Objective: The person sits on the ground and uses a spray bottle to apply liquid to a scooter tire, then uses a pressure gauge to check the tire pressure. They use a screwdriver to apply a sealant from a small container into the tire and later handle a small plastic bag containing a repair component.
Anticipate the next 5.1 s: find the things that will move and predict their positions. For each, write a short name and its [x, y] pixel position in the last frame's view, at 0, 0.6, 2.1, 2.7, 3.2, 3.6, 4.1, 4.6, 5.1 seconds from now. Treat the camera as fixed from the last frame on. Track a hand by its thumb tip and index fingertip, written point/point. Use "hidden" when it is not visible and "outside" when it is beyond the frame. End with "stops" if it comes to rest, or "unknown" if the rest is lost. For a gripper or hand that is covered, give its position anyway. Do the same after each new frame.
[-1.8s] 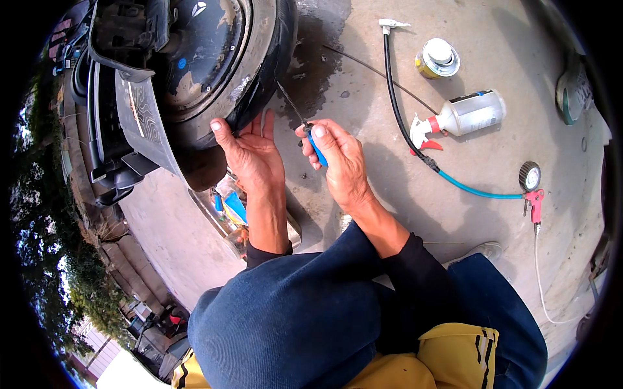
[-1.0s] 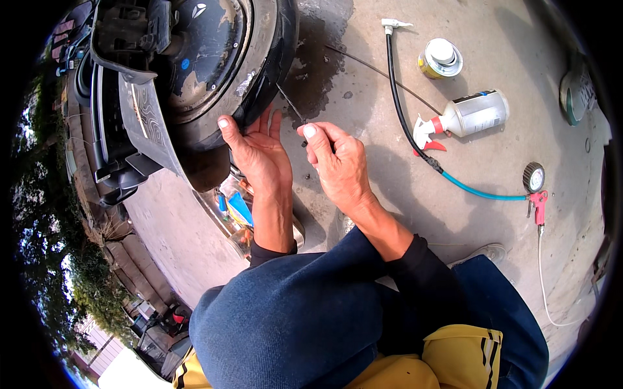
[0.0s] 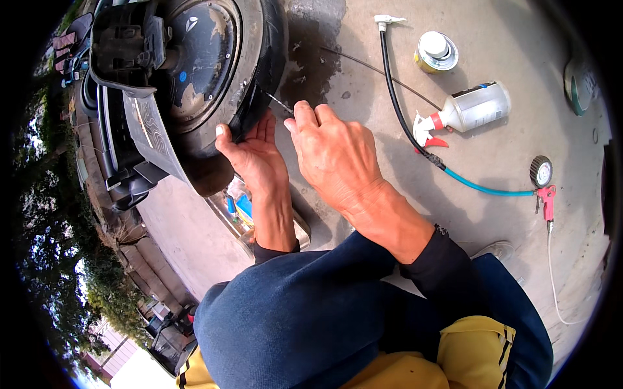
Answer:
blue-handled reaming awl: [290, 111] [288, 126] [299, 125] [287, 97] [427, 80] [504, 79] [445, 45] [473, 68] [467, 94]
white can lid: [434, 45] [434, 45] [434, 45] [434, 45] [434, 45] [434, 45] [413, 35] [419, 39] [435, 50]
left hand: [216, 131]/[245, 105] [212, 138]/[234, 110] [216, 130]/[246, 104] [216, 129]/[247, 100] [289, 119]/[296, 105] [435, 71]/[431, 29] [415, 53]/[406, 16] [417, 56]/[413, 21] [412, 82]/[407, 41]
right hand: [294, 122]/[305, 120] [281, 127]/[294, 125] [302, 128]/[296, 129] [289, 103]/[300, 111] [427, 93]/[425, 87] [506, 88]/[510, 78] [448, 51]/[455, 48] [478, 72]/[485, 64] [465, 111]/[465, 89]

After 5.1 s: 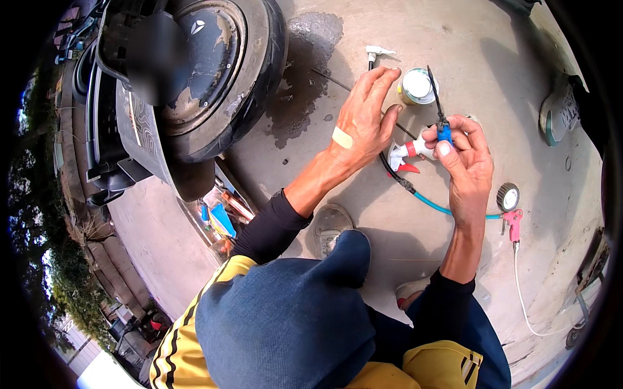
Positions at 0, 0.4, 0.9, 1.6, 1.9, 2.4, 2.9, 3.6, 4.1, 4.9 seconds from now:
blue-handled reaming awl: [443, 126] [306, 143] [295, 151] [272, 116] [282, 119] [302, 136] [258, 134] [277, 148] [302, 131] [287, 101]
left hand: [393, 111]/[394, 73] [258, 155]/[259, 136] [224, 154]/[241, 132] [209, 143]/[236, 119] [213, 142]/[239, 117] [214, 136]/[243, 115] [218, 139]/[242, 124] [215, 142]/[239, 120] [204, 142]/[233, 116] [213, 137]/[241, 114]
right hand: [439, 141]/[442, 121] [307, 149]/[307, 144] [299, 147]/[293, 150] [272, 132]/[287, 127] [280, 123]/[292, 132] [300, 139]/[299, 132] [255, 137]/[252, 130] [275, 151]/[273, 147] [298, 139]/[305, 127] [287, 111]/[305, 113]

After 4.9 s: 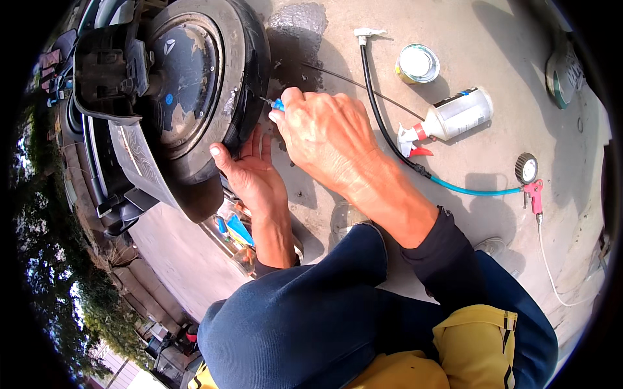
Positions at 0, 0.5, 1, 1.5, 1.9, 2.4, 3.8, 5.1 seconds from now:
blue-handled reaming awl: [276, 104] [270, 136] [260, 142] [278, 149] [288, 113] [299, 109] stops
small clear plastic jar: [244, 260] [244, 260] [244, 260] [244, 260] [244, 260] [244, 260] [244, 260] [263, 259]
left hand: [210, 154]/[235, 124] [202, 157]/[234, 126] [206, 157]/[237, 125] [205, 158]/[233, 130] [210, 155]/[235, 129] [318, 147]/[380, 138] [272, 242]/[252, 231] [247, 247]/[243, 244]
right hand: [278, 114]/[299, 113] [266, 141]/[266, 133] [256, 147]/[258, 143] [272, 154]/[270, 159] [285, 121]/[302, 117] [349, 210]/[341, 165] [360, 216]/[356, 215] [303, 272]/[303, 267]

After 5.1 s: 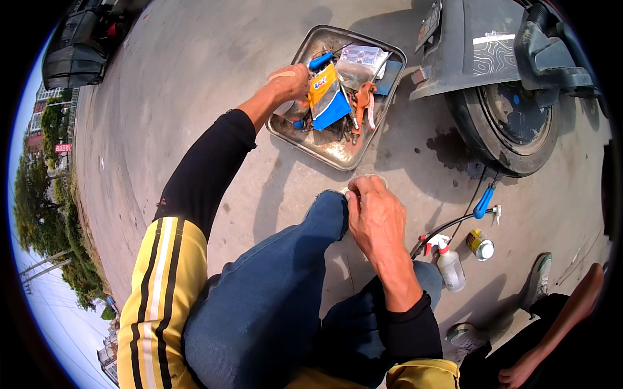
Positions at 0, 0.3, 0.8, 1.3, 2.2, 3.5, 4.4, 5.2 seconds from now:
blue-handled plug insertion tool: [299, 124] [299, 124] [308, 108] [378, 169] [433, 179] [412, 189] [402, 184] hidden
white and red cardboard box: [363, 58] [363, 58] [363, 58] [363, 58] [363, 58] [353, 57] [298, 52] [338, 189]
left hand: [305, 88]/[302, 80] [309, 84]/[304, 80] [317, 76]/[309, 72] [383, 134]/[377, 128] [372, 204]/[380, 195] [361, 69]/[356, 60] [287, 65]/[284, 43] [322, 190]/[328, 173]
right hand: [353, 192]/[356, 190] [366, 195]/[370, 192] [366, 189]/[371, 182] [366, 162]/[360, 152] [417, 167]/[414, 176] [396, 181]/[397, 183] [362, 178]/[395, 147] [341, 204]/[362, 170]

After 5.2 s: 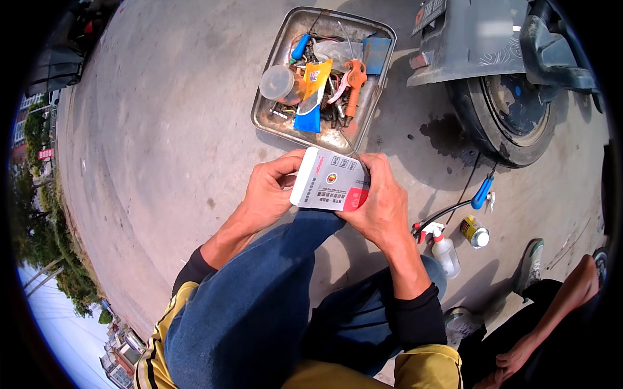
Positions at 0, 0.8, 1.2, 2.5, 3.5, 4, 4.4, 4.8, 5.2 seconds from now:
blue-handled plug insertion tool: hidden [345, 151] [337, 145] [371, 161] [420, 237] [381, 237] [355, 236] [354, 140] [368, 160]
white and red cardboard box: [331, 181] [325, 182] [321, 177] hidden [333, 130] [333, 130] [333, 130] [333, 130] [346, 139]
clear bag of repair strips with paper label: hidden hidden hidden [350, 123] [447, 187] [444, 299] [327, 220] [276, 106] [331, 117]
left hand: [314, 184]/[320, 165] [315, 186]/[320, 167] [301, 181]/[311, 166] [296, 126]/[305, 119] [256, 237]/[264, 218] [308, 147]/[331, 103] [317, 228]/[337, 190] [260, 105]/[261, 90] [300, 100]/[307, 90]
right hand: [335, 197]/[357, 161] [332, 193]/[348, 153] [330, 192]/[343, 147] [338, 145]/[349, 124] [480, 188]/[425, 166] [431, 310]/[442, 279] [311, 234]/[344, 220] [316, 151]/[357, 116] [347, 156]/[360, 138]

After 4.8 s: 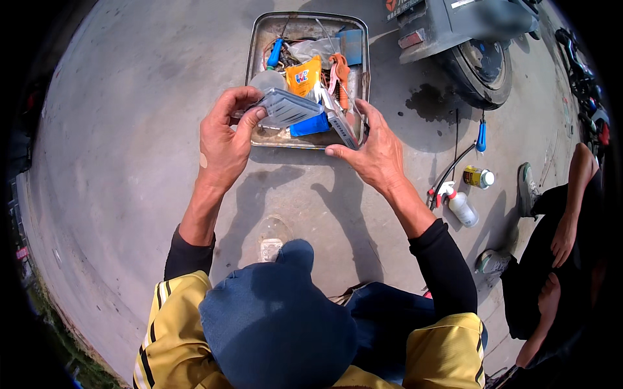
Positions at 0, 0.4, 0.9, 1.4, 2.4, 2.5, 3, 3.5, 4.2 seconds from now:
blue-handled plug insertion tool: [364, 126] [376, 144] [373, 150] [373, 152] [412, 145] [407, 146] [372, 148] [342, 158] [354, 166]
white and red cardboard box: [340, 124] [348, 131] [350, 134] [351, 131] [391, 114] [385, 113] [344, 121] [319, 140] [321, 143]
clear bag of repair strips with paper label: [285, 108] [334, 111] [334, 121] [342, 136] [378, 111] [372, 111] hidden hidden hidden
yellow and blue packet: [306, 89] [306, 89] [306, 89] [306, 89] [318, 87] [315, 99] hidden hidden hidden
left hand: [266, 111]/[263, 95] [304, 99]/[310, 86] [307, 111]/[319, 102] [336, 141]/[349, 133] [302, 58]/[305, 53] [297, 81]/[304, 68] [270, 109]/[291, 89] [277, 131]/[289, 107] [341, 72]/[343, 30]
right hand: [329, 149]/[359, 103] [355, 147]/[361, 126] [357, 151]/[359, 134] [354, 154]/[360, 134] [391, 132]/[402, 128] [384, 132]/[398, 128] [354, 142]/[362, 134] [335, 158]/[338, 145] [337, 162]/[345, 146]

